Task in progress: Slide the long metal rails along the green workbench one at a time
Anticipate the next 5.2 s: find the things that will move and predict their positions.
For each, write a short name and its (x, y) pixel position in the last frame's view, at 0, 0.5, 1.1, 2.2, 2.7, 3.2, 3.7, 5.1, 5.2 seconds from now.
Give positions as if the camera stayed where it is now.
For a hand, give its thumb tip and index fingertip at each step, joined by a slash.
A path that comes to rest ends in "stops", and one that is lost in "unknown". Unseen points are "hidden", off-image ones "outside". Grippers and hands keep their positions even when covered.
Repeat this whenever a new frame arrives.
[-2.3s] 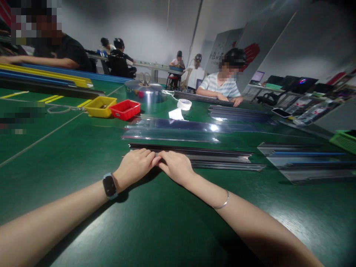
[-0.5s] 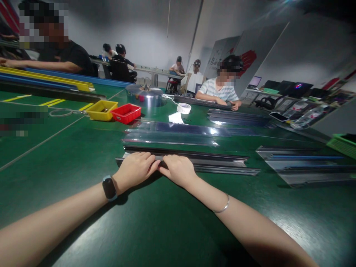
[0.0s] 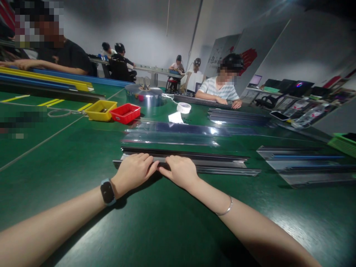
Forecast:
right hand: (160, 168)/(168, 166) (160, 169)/(168, 165) (160, 170)/(168, 168) (160, 173)/(169, 169) (163, 169)/(168, 169) (165, 165)/(168, 167) (166, 163)/(170, 166) (167, 159)/(169, 163) (167, 158)/(169, 163)

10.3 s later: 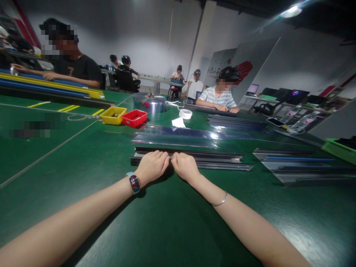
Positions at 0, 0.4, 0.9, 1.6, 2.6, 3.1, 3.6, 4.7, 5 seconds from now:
long black metal rail: (190, 159) (190, 159) (190, 159) (190, 159) (188, 159) (182, 159) stops
right hand: (175, 157)/(176, 161) (175, 156)/(177, 161) (176, 157)/(176, 161) (176, 156)/(174, 159) (175, 156)/(178, 161) (174, 156)/(178, 162) (175, 157)/(180, 162) (181, 156)/(185, 162) (180, 156)/(184, 162)

